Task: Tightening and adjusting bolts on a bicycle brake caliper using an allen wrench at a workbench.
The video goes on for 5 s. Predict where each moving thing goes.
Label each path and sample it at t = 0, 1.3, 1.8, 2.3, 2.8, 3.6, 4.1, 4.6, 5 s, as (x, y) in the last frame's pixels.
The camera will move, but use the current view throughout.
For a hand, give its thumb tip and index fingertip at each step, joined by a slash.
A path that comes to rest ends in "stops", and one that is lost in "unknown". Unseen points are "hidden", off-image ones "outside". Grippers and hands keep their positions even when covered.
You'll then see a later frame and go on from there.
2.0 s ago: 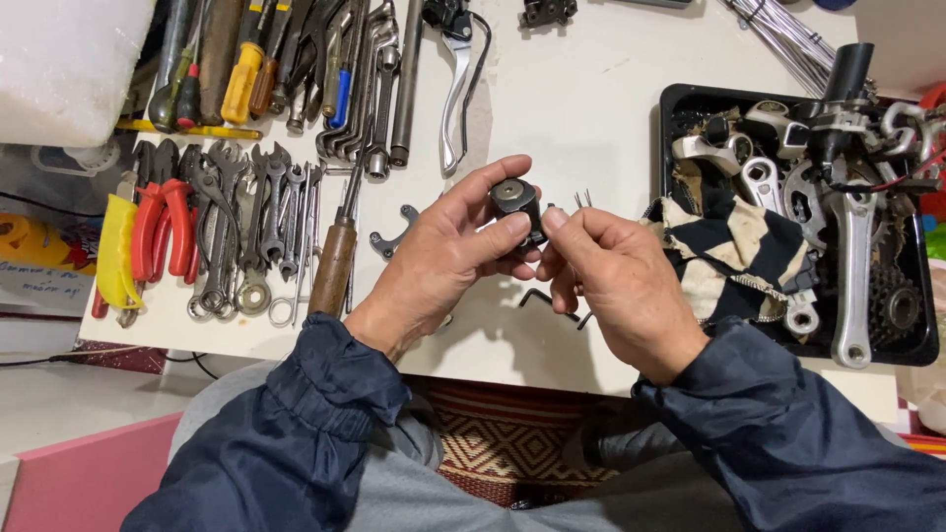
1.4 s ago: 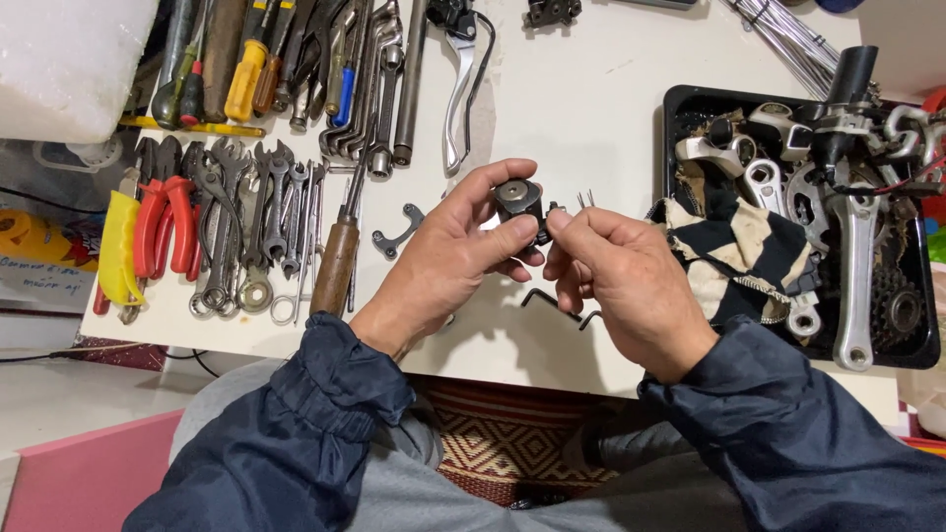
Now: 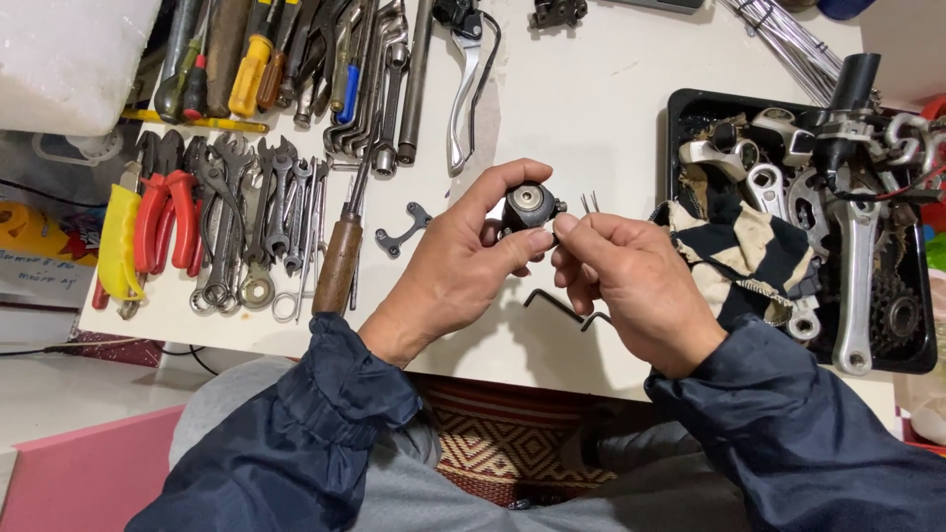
right hand: (559, 219)/(565, 267) (568, 222)/(556, 261) (569, 215)/(553, 266) (561, 222)/(559, 270) (564, 229)/(552, 259) (558, 222)/(555, 274) (559, 232)/(549, 262) stops

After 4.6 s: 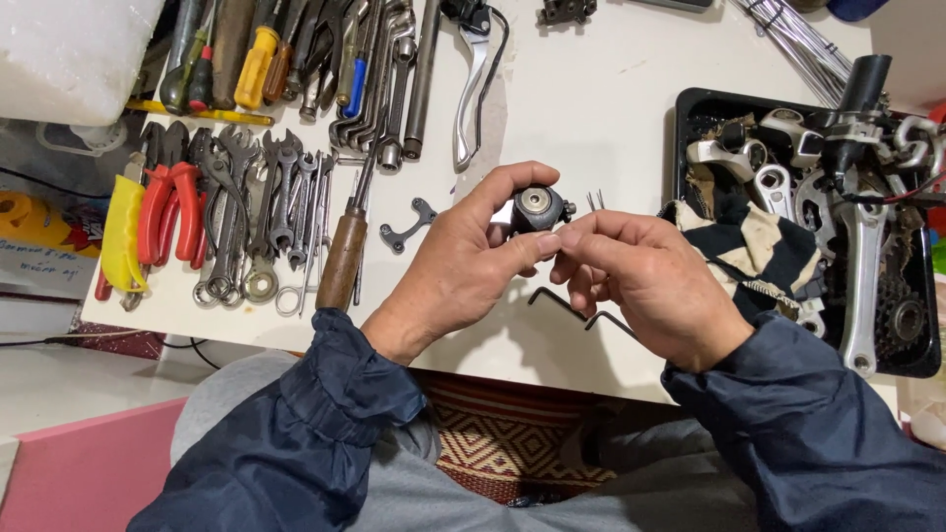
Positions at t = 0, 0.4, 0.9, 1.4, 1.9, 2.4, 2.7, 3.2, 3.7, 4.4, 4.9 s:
left hand: (560, 238)/(559, 184) (556, 237)/(560, 182) (552, 237)/(560, 181) (550, 240)/(561, 184) (548, 236)/(556, 181) (548, 235)/(556, 180) (549, 240)/(560, 184) (550, 240)/(562, 181) (541, 209)/(558, 178) stops
right hand: (562, 236)/(554, 262) (567, 235)/(555, 258) (564, 228)/(561, 264) (563, 222)/(560, 269) (564, 226)/(554, 261) (570, 227)/(557, 250) (561, 232)/(564, 263) (565, 222)/(563, 270) (561, 227)/(566, 274) (564, 236)/(571, 267) (562, 232)/(590, 270)

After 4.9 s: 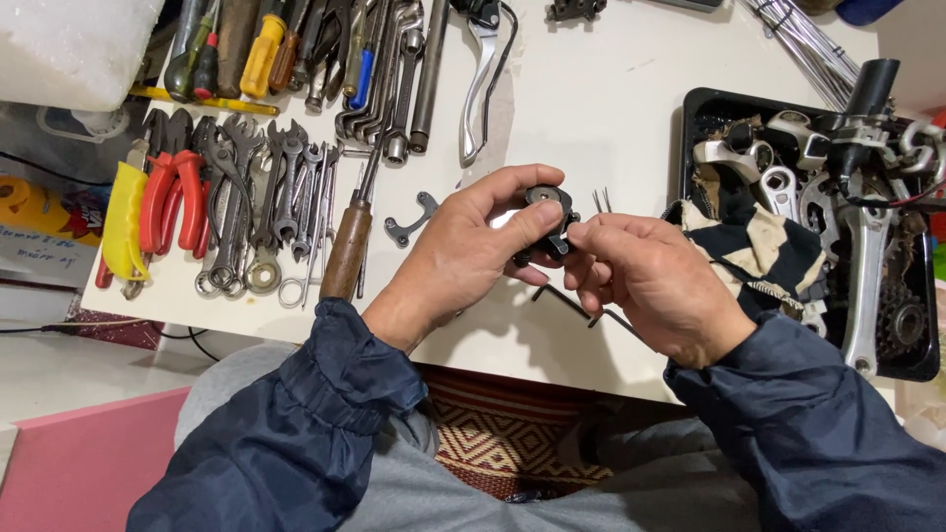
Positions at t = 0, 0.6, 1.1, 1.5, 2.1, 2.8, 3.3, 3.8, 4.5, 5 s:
left hand: (557, 207)/(567, 182) (558, 207)/(567, 186) (556, 205)/(563, 184) (554, 207)/(561, 183) (557, 215)/(568, 188) (555, 211)/(562, 190) (560, 232)/(572, 192) (559, 235)/(575, 195) (557, 215)/(561, 177) (551, 210)/(554, 176)
right hand: (570, 229)/(598, 268) (570, 224)/(572, 262) (574, 222)/(570, 259) (571, 222)/(579, 263) (568, 230)/(576, 265) (575, 238)/(568, 255) (569, 254)/(560, 260) (566, 245)/(558, 261) (569, 227)/(558, 244) (571, 227)/(563, 251)

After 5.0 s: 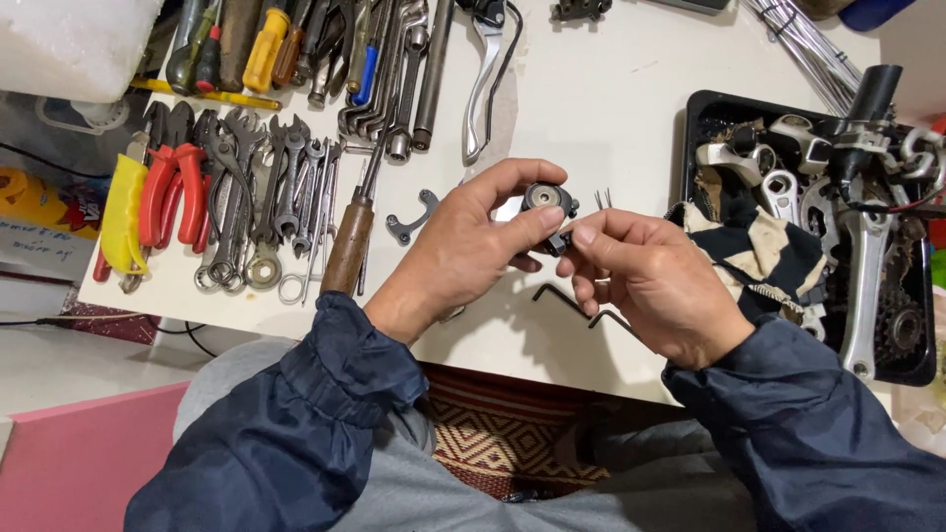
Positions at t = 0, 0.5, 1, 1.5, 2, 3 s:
black bicycle brake caliper: (547, 214) (550, 215) (550, 219) (550, 213) (545, 199) (585, 245)
left hand: (554, 208)/(557, 174) (556, 223)/(567, 185) (556, 227)/(569, 187) (562, 222)/(570, 176) (551, 199)/(545, 164) (609, 175)/(594, 229)
right hand: (574, 225)/(565, 249) (573, 226)/(562, 249) (571, 232)/(566, 257) (572, 220)/(569, 254) (576, 228)/(573, 205) (621, 223)/(606, 251)

